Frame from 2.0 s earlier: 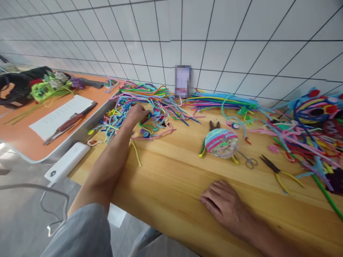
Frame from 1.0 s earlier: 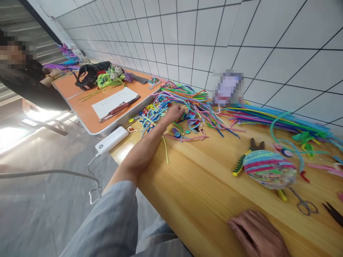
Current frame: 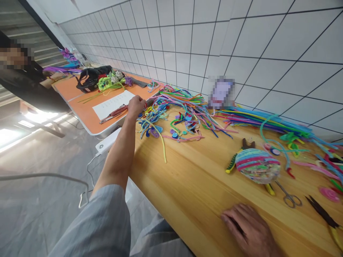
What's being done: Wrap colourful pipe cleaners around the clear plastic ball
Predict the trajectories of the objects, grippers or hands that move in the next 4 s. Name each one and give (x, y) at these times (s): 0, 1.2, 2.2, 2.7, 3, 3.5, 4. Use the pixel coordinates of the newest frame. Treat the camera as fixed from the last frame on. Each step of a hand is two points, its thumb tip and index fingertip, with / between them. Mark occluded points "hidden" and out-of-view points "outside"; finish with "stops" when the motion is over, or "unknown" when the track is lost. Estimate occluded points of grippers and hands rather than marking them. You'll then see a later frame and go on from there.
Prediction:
red and white pipe cleaner coil: hidden (244, 196) (179, 116) stops
twisted pale peach pipe cleaner: (133, 131) (133, 131) (133, 131) (133, 131) (135, 131) (142, 117) (198, 135)
left hand: (144, 103)/(145, 103) (258, 190)/(247, 186) unknown
right hand: (226, 211)/(224, 221) (256, 199)/(249, 195) (240, 203)/(238, 203) (241, 204)/(239, 203) (239, 204)/(237, 203) (237, 204)/(237, 203) (237, 200)/(233, 202)

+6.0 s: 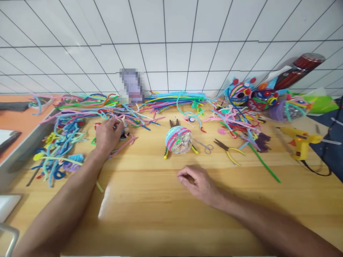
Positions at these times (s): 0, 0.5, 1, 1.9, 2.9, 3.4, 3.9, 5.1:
hot pink pipe cleaner: hidden hidden hidden (202, 133) (196, 144) (202, 150) (203, 150) (189, 175)
left hand: (122, 123)/(121, 125) (123, 124)/(123, 125) (126, 126)/(128, 127) (157, 145)/(158, 150) (187, 170)/(181, 180) (188, 172)/(184, 180) (189, 175)/(183, 181) (185, 200)/(177, 203)
right hand: (180, 176)/(179, 180) (210, 131)/(209, 134) (212, 109)/(213, 107) (203, 134)/(201, 136) (191, 164)/(186, 169) (196, 165)/(188, 168) (198, 163)/(191, 165) (229, 151)/(228, 145)

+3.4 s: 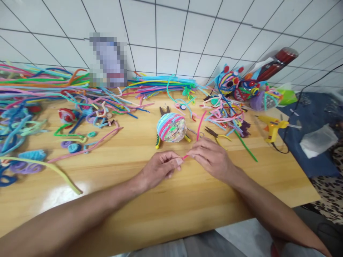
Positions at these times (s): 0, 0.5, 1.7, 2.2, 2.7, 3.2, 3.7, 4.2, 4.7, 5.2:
hot pink pipe cleaner: (198, 137) (199, 137) (187, 163) (188, 162) (152, 194) (165, 160) (163, 163) (164, 166) stops
yellow-handled needle-nose pliers: (216, 136) (216, 136) (219, 136) (246, 130) (194, 151) (192, 154) (189, 159) (188, 162) stops
left hand: (186, 160)/(179, 169) (186, 163)/(178, 169) (183, 188)/(175, 192) (189, 171)/(182, 167) (179, 156)/(177, 162) (177, 155)/(181, 157) (177, 160)/(183, 159) (179, 164)/(183, 167) stops
right hand: (192, 153)/(184, 156) (194, 150)/(186, 153) (218, 138)/(217, 132) (249, 131)/(242, 130) (196, 160)/(188, 156) (191, 166)/(183, 161) (187, 166)/(181, 159) (187, 165)/(183, 161) (186, 165)/(184, 165) (186, 165)/(185, 166)

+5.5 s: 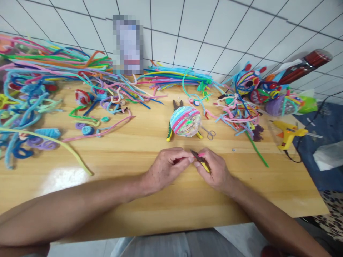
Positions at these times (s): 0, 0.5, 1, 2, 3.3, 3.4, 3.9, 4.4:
hot pink pipe cleaner: (177, 160) (177, 160) (179, 161) (163, 190) (153, 192) (164, 186) (178, 162) (165, 186)
left hand: (193, 159)/(197, 163) (193, 160)/(198, 166) (193, 161)/(194, 167) (199, 164)/(190, 171) (200, 161)/(191, 167) (200, 162)/(193, 168) (202, 166)/(194, 171) (203, 164)/(197, 169)
right hand: (196, 161)/(196, 162) (197, 161)/(195, 162) (195, 161)/(193, 162) (199, 161)/(196, 163) (193, 166)/(195, 166) (194, 166)/(197, 167) (197, 165)/(198, 168) (196, 166)/(198, 171)

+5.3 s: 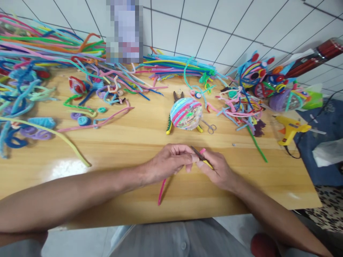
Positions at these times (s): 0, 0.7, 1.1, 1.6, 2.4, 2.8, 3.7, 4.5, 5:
hot pink pipe cleaner: (163, 183) (164, 183) (163, 191) (166, 183) (166, 187) (165, 191) (162, 190) (162, 193) (161, 201)
yellow-handled needle-nose pliers: (202, 158) (202, 159) (203, 160) (203, 158) (204, 162) (207, 159) hidden (232, 147) (232, 147)
left hand: (202, 158)/(195, 163) (201, 159)/(193, 163) (202, 161)/(192, 170) (200, 156)/(194, 162) (204, 160)/(197, 164) (202, 162)/(193, 166) (194, 154)/(191, 160) (202, 159)/(196, 166) (202, 163)/(199, 171)
right hand: (195, 160)/(198, 165) (196, 159)/(196, 162) (198, 161)/(199, 164) (196, 161)/(196, 161) (199, 162)/(198, 165) (203, 164)/(200, 158) (197, 156)/(193, 158) (199, 154)/(200, 158) (211, 140)/(209, 145)

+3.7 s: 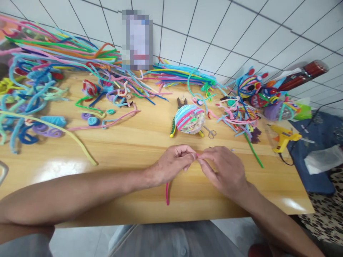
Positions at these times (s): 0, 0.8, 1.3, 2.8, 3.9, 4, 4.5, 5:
hot pink pipe cleaner: (167, 189) (168, 192) (167, 199) hidden hidden hidden hidden hidden
short pink pipe cleaner snippet: hidden hidden (207, 145) (223, 166) (209, 152) (205, 150) (194, 144) (193, 143)
left hand: (198, 157)/(194, 162) (206, 161)/(199, 168) (206, 165)/(202, 173) (228, 166)/(219, 169) (208, 157)/(208, 151) (204, 152)/(205, 152) (192, 144)/(192, 150) (190, 145)/(191, 149)
right hand: (200, 158)/(197, 160) (202, 157)/(202, 160) (213, 144)/(211, 149) (231, 167)/(221, 160) (213, 151)/(211, 155) (209, 147)/(208, 150) (199, 144)/(198, 146) (197, 143)/(196, 145)

